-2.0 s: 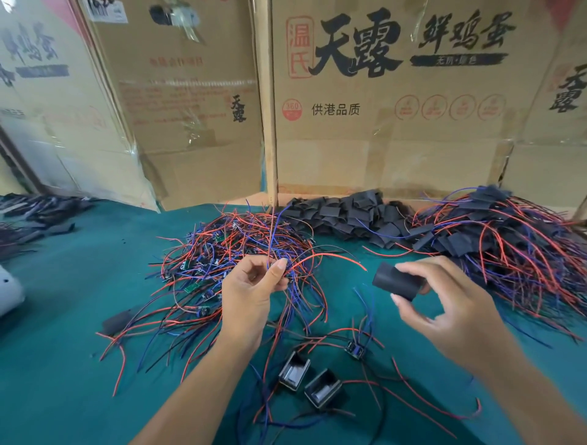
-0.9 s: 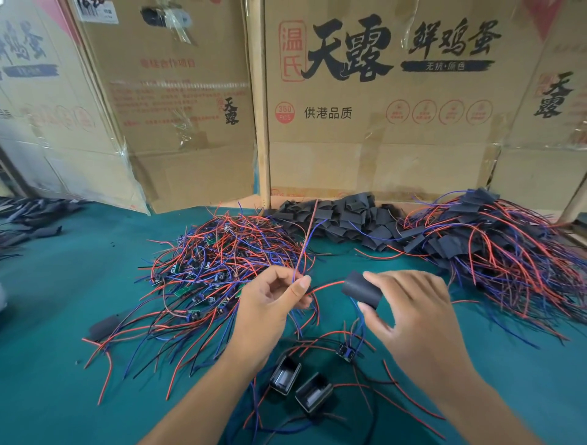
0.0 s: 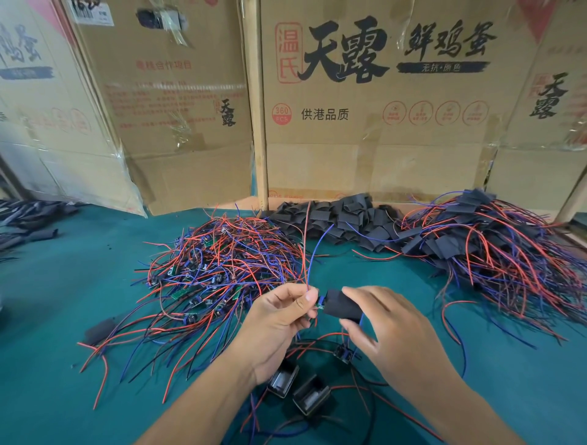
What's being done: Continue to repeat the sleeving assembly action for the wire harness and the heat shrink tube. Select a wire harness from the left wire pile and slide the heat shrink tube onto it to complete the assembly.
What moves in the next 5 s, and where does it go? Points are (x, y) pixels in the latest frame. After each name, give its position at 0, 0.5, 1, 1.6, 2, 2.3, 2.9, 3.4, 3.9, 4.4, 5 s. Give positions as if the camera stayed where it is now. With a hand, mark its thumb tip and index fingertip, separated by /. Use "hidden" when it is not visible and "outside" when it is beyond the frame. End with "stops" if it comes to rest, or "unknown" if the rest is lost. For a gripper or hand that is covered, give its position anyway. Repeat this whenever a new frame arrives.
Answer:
wire harness with small circuit board: (320, 302) (317, 300) (319, 301) (323, 298) (325, 304) (328, 309) (329, 314) (333, 303) (330, 302) (332, 310) (477, 168)
black heat shrink tube: (343, 306) (341, 305) (340, 304) (344, 301) (340, 307) (337, 311) (335, 315) (335, 302) (330, 301) (333, 309) (476, 167)
left hand: (316, 296)/(318, 296) (314, 294)/(312, 298) (317, 295)/(313, 302) (319, 299)/(322, 299) (325, 305)/(333, 308) (325, 314)/(329, 309) (325, 314)/(335, 316) (309, 294)/(317, 300) (331, 303)/(329, 304) (343, 317)/(339, 311) (309, 289)/(318, 290)
right hand: (350, 327)/(350, 297) (344, 319)/(344, 295) (343, 319)/(342, 294) (344, 316)/(344, 292) (342, 322)/(337, 294) (341, 326)/(335, 299) (351, 332)/(339, 305) (368, 325)/(355, 304) (357, 309)/(366, 323) (342, 324)/(337, 302) (487, 176)/(482, 164)

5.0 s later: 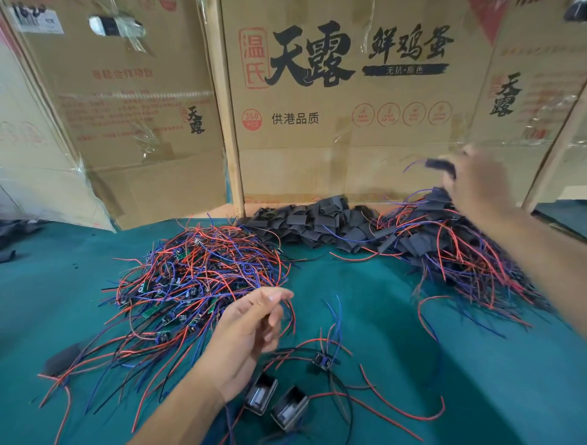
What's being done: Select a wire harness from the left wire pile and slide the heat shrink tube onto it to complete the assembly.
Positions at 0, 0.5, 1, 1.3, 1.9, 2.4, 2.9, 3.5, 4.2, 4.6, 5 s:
wire harness with small circuit board: (442, 167) (470, 196) hidden hidden hidden hidden hidden hidden hidden hidden hidden
black heat shrink tube: (440, 166) (468, 195) stops
wire harness with small circuit board: hidden hidden hidden hidden hidden (187, 257) (284, 302) (255, 283) (293, 294) (296, 298) (305, 294)
left hand: (282, 299)/(292, 299) (266, 292)/(277, 295) (193, 281)/(199, 287) (178, 306)/(184, 308) (196, 319)/(190, 317) (178, 255)/(182, 256) (279, 301)/(297, 301) (250, 282)/(274, 275) (292, 299)/(304, 285) (309, 305)/(320, 293) (305, 312)/(291, 332)
right hand: (452, 175)/(447, 163) (481, 203)/(472, 198) (342, 298)/(337, 288) (339, 316)/(334, 309) (332, 323)/(328, 320) (329, 323)/(324, 319) (330, 323)/(324, 320) (336, 321)/(330, 321) (309, 332)/(304, 327) (312, 329)/(303, 338) (327, 311)/(321, 329)

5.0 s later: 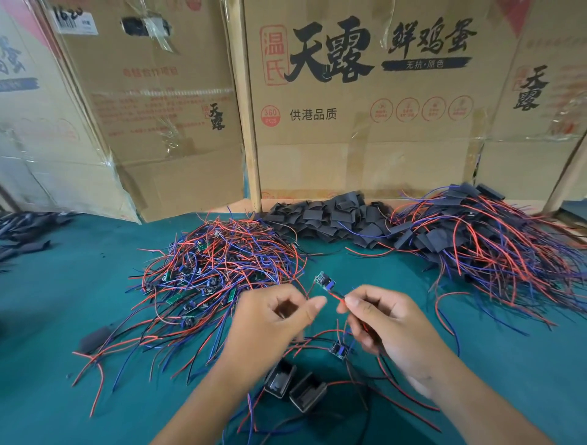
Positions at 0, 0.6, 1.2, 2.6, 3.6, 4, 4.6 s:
wire harness with small circuit board: (325, 282) (318, 306) (259, 261) (243, 254) (254, 260) (257, 262) (260, 264)
black heat shrink tube: hidden hidden hidden (388, 317) (396, 315) (402, 314) (408, 294)
left hand: (325, 299)/(310, 318) (334, 314)/(331, 294) (266, 257)/(265, 264) (251, 251)/(251, 259) (262, 259)/(259, 263) (265, 260)/(261, 263) (267, 264)/(265, 266)
right hand: (346, 299)/(340, 316) (349, 310)/(347, 326) (372, 245)/(370, 252) (394, 304)/(402, 305) (385, 318)/(397, 306) (390, 320)/(421, 326) (398, 274)/(384, 286)

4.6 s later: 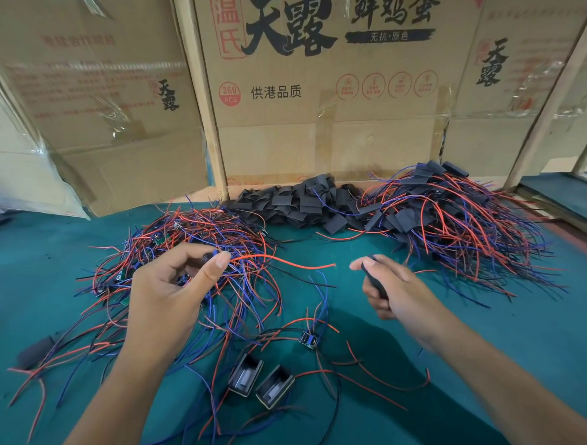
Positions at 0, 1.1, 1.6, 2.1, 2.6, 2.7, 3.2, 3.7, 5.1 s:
wire harness with small circuit board: (214, 258) (219, 262) (217, 261) (223, 262) (280, 292) (289, 297) (305, 304) (309, 307) (332, 291)
black heat shrink tube: (376, 278) (360, 283) (356, 289) (350, 290) (338, 291) (339, 291) (331, 307) (331, 307) (334, 291)
left hand: (221, 257)/(221, 259) (230, 263)/(228, 264) (230, 259)/(227, 264) (233, 260)/(232, 265) (294, 298)/(294, 281) (299, 303)/(303, 276) (306, 316)/(298, 296) (311, 317)/(311, 304) (302, 306)/(309, 294)
right hand: (366, 257)/(352, 271) (351, 293)/(337, 269) (347, 298)/(332, 274) (338, 299)/(329, 273) (323, 302)/(330, 276) (328, 299)/(337, 281) (317, 325)/(321, 296) (316, 322)/(322, 294) (338, 301)/(333, 285)

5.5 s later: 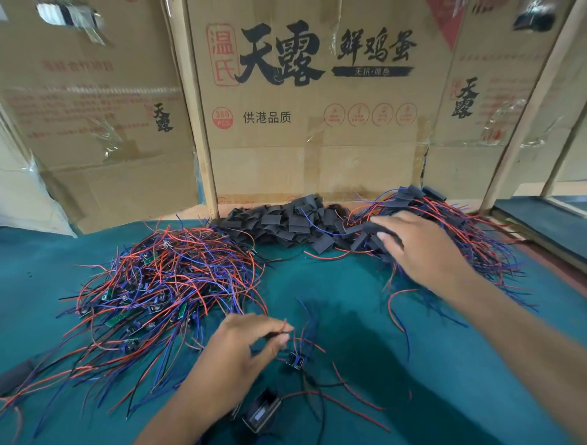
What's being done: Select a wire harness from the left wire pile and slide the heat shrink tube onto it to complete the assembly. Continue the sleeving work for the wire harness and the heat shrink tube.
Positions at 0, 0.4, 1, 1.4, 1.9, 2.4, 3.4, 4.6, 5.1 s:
black heat shrink tube: (378, 228) (407, 191) hidden hidden hidden hidden hidden hidden hidden
wire harness with small circuit board: hidden hidden hidden hidden hidden (184, 316) (184, 303) (179, 224) (205, 263)
left hand: (287, 339)/(292, 331) (268, 320)/(268, 325) (216, 297)/(225, 294) (185, 304)/(179, 316) (188, 302)/(177, 297) (179, 309)/(171, 325) (172, 299)/(185, 294) (172, 218)/(187, 220) (199, 268)/(207, 258)
right hand: (381, 233)/(373, 218) (404, 193)/(409, 162) (332, 312)/(328, 293) (329, 318)/(323, 299) (328, 322)/(322, 303) (327, 326)/(322, 307) (329, 326)/(325, 310) (327, 326)/(323, 309) (331, 306)/(328, 295)

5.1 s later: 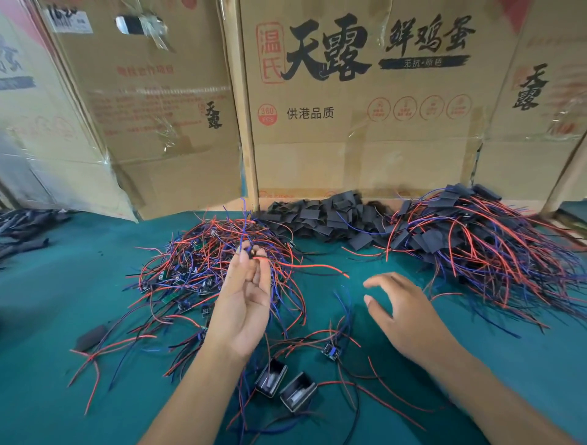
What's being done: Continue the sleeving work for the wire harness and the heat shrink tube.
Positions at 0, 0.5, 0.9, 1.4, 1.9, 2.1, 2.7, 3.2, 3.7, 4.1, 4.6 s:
wire harness with small circuit board: (250, 251) (257, 259) (263, 262) (257, 259) (288, 272) (265, 261) (250, 256) (251, 258) (254, 258) (276, 266) (330, 293)
black heat shrink tube: hidden hidden hidden (351, 309) (318, 323) (366, 294) (384, 298) (380, 301) (383, 301) (374, 303) (362, 301)
left hand: (246, 256)/(252, 247) (265, 272)/(255, 252) (274, 274)/(266, 252) (264, 271)/(264, 248) (296, 287)/(293, 261) (275, 270)/(272, 249) (260, 264)/(257, 245) (260, 265)/(257, 246) (261, 267)/(257, 247) (283, 275)/(278, 256) (338, 308)/(333, 288)
right hand: (369, 302)/(366, 291) (357, 209)/(359, 216) (352, 212)/(360, 218) (352, 315)/(370, 318) (312, 343)/(327, 333) (346, 314)/(353, 288) (379, 314)/(377, 287) (378, 320)/(371, 286) (388, 318)/(371, 285) (370, 319)/(365, 290) (356, 316)/(353, 290)

